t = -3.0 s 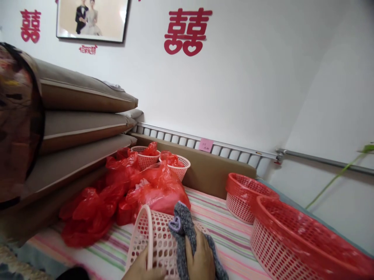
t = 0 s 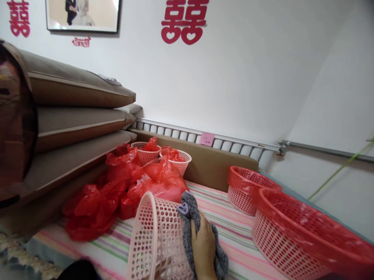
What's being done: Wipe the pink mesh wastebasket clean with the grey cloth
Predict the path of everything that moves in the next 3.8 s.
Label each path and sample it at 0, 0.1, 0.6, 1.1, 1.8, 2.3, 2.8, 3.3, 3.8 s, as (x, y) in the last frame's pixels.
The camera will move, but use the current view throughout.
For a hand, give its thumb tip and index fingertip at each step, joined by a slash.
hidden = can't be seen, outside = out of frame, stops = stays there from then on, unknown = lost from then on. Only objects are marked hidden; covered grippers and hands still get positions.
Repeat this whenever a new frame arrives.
grey cloth: (197, 229) (196, 230) (197, 239) (197, 231) (198, 239) (198, 230) (198, 235) (199, 235) (197, 230)
left hand: (218, 226)/(218, 209) (218, 226)/(217, 210) (166, 275)/(174, 239) (208, 231)/(208, 208) (163, 262)/(166, 230) unknown
right hand: (194, 220)/(196, 212) (193, 221)/(196, 212) (196, 234)/(200, 220) (194, 221)/(197, 211) (197, 237)/(203, 224) (194, 221)/(198, 212) (195, 231)/(200, 219) (195, 225)/(199, 215) (194, 218)/(198, 210)

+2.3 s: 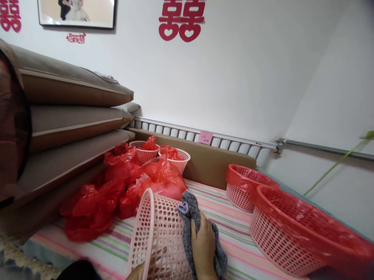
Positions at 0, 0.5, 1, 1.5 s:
right hand: (194, 220)/(198, 210) (194, 229)/(200, 217) (194, 223)/(198, 213) (193, 216)/(198, 208)

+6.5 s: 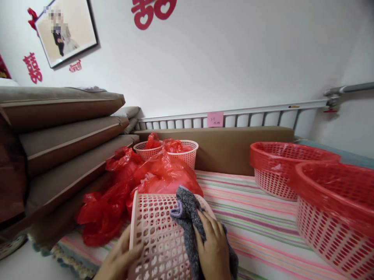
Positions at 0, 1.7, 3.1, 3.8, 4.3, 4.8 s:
left hand: (145, 236)/(146, 216) (148, 255)/(147, 230) (148, 250)/(146, 229) unknown

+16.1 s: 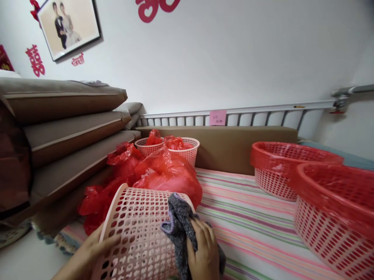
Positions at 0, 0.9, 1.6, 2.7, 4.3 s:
pink mesh wastebasket: (147, 235) (147, 231) (138, 242) (132, 250) hidden
left hand: (127, 239)/(131, 217) (119, 270)/(130, 236) (112, 255)/(124, 230) (109, 247)/(121, 225) unknown
right hand: (191, 234)/(191, 220) (191, 225)/(193, 213) (188, 224)/(190, 212) (184, 214)/(188, 206) (186, 208)/(186, 205)

